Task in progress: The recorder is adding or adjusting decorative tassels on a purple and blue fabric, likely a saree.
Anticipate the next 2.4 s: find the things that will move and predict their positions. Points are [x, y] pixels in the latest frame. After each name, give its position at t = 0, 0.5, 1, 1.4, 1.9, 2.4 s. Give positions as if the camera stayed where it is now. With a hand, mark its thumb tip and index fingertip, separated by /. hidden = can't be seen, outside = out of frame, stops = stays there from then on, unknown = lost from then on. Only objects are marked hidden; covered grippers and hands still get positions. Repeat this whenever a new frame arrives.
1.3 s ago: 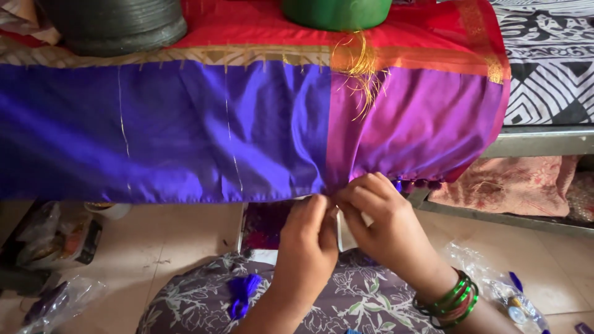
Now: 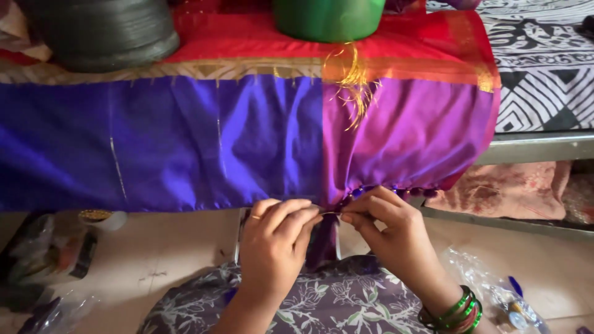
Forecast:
dark purple silk tassel: [323, 239] [318, 242] [310, 229] [318, 241] [317, 246] [318, 240]
gold tying thread: [331, 213] [326, 213] [329, 205] [315, 200] [336, 226] [324, 212]
left hand: [316, 215]/[314, 207] [313, 210]/[303, 216] [330, 216]/[328, 215] [312, 217]/[313, 215] [325, 222]/[323, 220] [302, 198]/[300, 201]
right hand: [348, 217]/[347, 210] [356, 221]/[340, 213] [343, 211]/[338, 202] [329, 220]/[316, 206] [343, 234]/[335, 216] [343, 212]/[348, 213]

